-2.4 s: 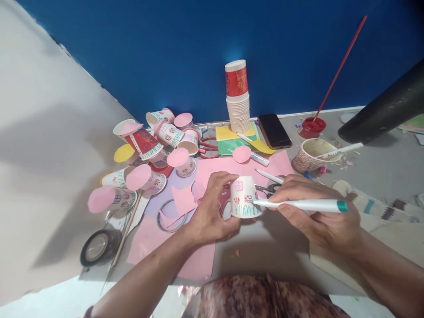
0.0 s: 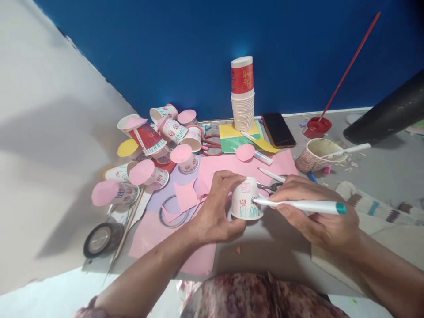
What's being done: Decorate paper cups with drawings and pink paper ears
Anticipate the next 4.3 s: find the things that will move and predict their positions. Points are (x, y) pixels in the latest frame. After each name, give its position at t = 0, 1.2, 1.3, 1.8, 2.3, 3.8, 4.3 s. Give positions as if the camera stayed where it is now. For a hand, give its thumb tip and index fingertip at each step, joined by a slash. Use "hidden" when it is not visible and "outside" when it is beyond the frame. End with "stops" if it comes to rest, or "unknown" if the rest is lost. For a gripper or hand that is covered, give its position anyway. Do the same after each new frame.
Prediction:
white paper cup with flower drawings: (246, 199) (252, 200) (253, 198) (246, 189) (247, 191) (247, 194) (247, 195)
white marker with green end: (300, 206) (268, 188) (271, 186) (316, 194) (306, 201) (301, 199) (300, 204)
left hand: (239, 216)/(250, 181) (260, 233)/(249, 177) (258, 231)/(247, 174) (239, 208)/(240, 172) (235, 210)/(242, 174) (236, 213)/(247, 177) (236, 214)/(247, 178)
right hand: (278, 202)/(270, 206) (256, 223)/(254, 176) (258, 219)/(257, 175) (291, 195)/(282, 188) (279, 201)/(273, 200) (277, 199)/(270, 201) (276, 203)/(269, 204)

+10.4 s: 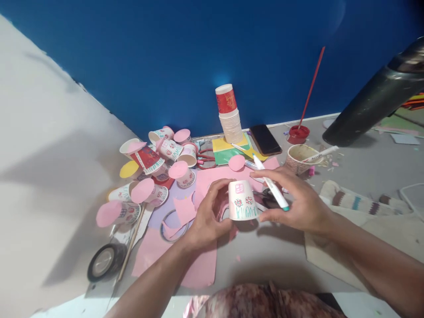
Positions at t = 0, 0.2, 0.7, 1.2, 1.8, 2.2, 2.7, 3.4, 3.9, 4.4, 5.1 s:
white paper cup with flower drawings: (242, 201) (242, 199) (244, 197) (245, 198) (237, 193) (218, 181) (209, 176) (211, 175) (210, 174) (213, 175) (214, 175)
white marker with green end: (271, 183) (263, 185) (260, 186) (263, 184) (270, 175) (268, 168) (267, 169) (265, 173) (268, 175) stops
left hand: (238, 220)/(234, 183) (242, 219)/(233, 181) (238, 222)/(232, 177) (242, 218)/(234, 179) (236, 210)/(228, 177) (217, 197)/(214, 169) (196, 181)/(216, 175) (199, 177)/(215, 182) (198, 178)/(218, 179) (199, 177)/(217, 181) (207, 187)/(205, 169)
right hand: (254, 212)/(253, 176) (250, 220)/(246, 176) (252, 216)/(244, 179) (253, 220)/(247, 173) (256, 207)/(253, 167) (260, 190)/(256, 163) (260, 187)/(255, 165) (257, 194)/(253, 168) (255, 194)/(255, 176) (257, 196)/(259, 179) (260, 189)/(260, 181)

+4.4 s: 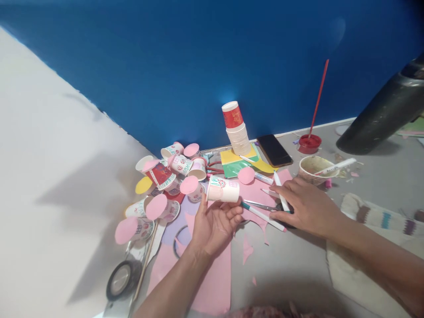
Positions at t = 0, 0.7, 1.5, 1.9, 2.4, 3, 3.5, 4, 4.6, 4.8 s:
white paper cup with flower drawings: (223, 190) (225, 190) (174, 230) (182, 215) (189, 211) stops
white marker with green end: (282, 193) (280, 189) (277, 190) (278, 191) (273, 187) (271, 188) (263, 192) (274, 192) (280, 196) (288, 190)
metal ring: hidden hidden hidden hidden hidden hidden (247, 234) (263, 253) (263, 253) (260, 245)
pink paper sheet with circular cutouts: (248, 193) (248, 193) (248, 193) (248, 193) (248, 193) (235, 196) (236, 199) stops
left hand: (210, 192)/(228, 197) (219, 203)/(216, 186) (175, 244)/(159, 226) (183, 227)/(173, 209) (227, 233)/(229, 235) (226, 231)/(238, 218) (236, 243)/(243, 252) (260, 272)/(263, 267) (266, 279)/(252, 238) (263, 267)/(256, 230)
right hand: (270, 211)/(271, 193) (273, 204)/(273, 195) (275, 204)/(269, 198) (274, 206)/(269, 200) (281, 198)/(271, 198) (272, 204)/(269, 201) (263, 221)/(258, 202) (274, 208)/(263, 188) (277, 199)/(266, 194) (281, 193)/(272, 188)

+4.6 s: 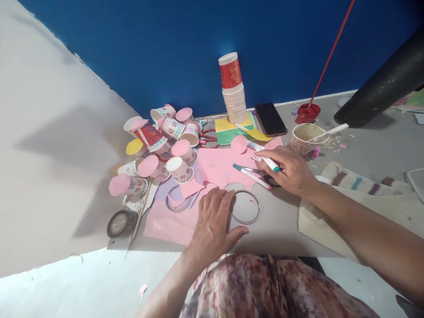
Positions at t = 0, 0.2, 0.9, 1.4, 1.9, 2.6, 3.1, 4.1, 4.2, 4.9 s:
white marker with green end: (266, 159) (275, 153) (261, 165) (261, 162) (261, 162) (244, 180) (254, 161) (268, 149) (269, 148) (269, 146)
metal ring: (244, 207) (242, 201) (241, 203) (241, 203) (241, 203) (255, 214) (261, 194) (262, 176) stops
pink paper sheet with circular cutouts: (224, 168) (224, 168) (224, 168) (226, 166) (235, 174) (231, 174) (221, 197) (229, 200) (229, 200) (231, 205)
left hand: (244, 225)/(235, 194) (243, 217)/(240, 188) (239, 211)/(239, 199) (210, 187)/(221, 184) (222, 197)/(229, 203) (220, 199)/(227, 201) (198, 218)/(204, 229) (217, 194)/(214, 182) (218, 193)/(214, 185) (218, 185)/(213, 186)
right hand: (263, 162)/(254, 158) (268, 155)/(260, 151) (252, 177)/(250, 168) (259, 171)/(253, 166) (255, 171)/(251, 168) (253, 196)/(249, 197) (260, 177)/(255, 176) (267, 162)/(266, 162) (268, 161)/(267, 161) (268, 159)/(268, 159)

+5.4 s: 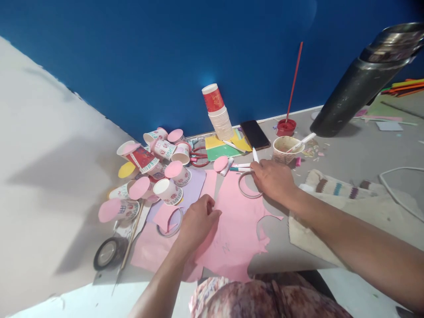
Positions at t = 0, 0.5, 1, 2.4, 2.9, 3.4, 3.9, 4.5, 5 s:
white marker with green end: (256, 158) (259, 155) (258, 155) (251, 181) (262, 185) (261, 195) (264, 201) (263, 200) (267, 200)
metal ring: (251, 184) (249, 178) (249, 179) (241, 215) (236, 212) (235, 209) (233, 206) stops
pink paper sheet with circular cutouts: (235, 225) (235, 235) (237, 239) (256, 238) (253, 233) stops
left hand: (214, 212)/(213, 210) (213, 232)/(209, 237) (229, 243)/(222, 219) (239, 233)/(239, 228) (231, 229)/(234, 225) (229, 226)/(232, 222) (228, 224)/(232, 221) (227, 224)/(232, 218) (232, 230)/(239, 221)
right hand: (256, 171)/(256, 171) (258, 169)/(257, 165) (258, 168)/(256, 164) (246, 189)/(244, 187) (263, 193)/(254, 192) (259, 202)/(250, 201) (271, 212)/(255, 208) (273, 210)/(256, 208) (277, 212)/(256, 207)

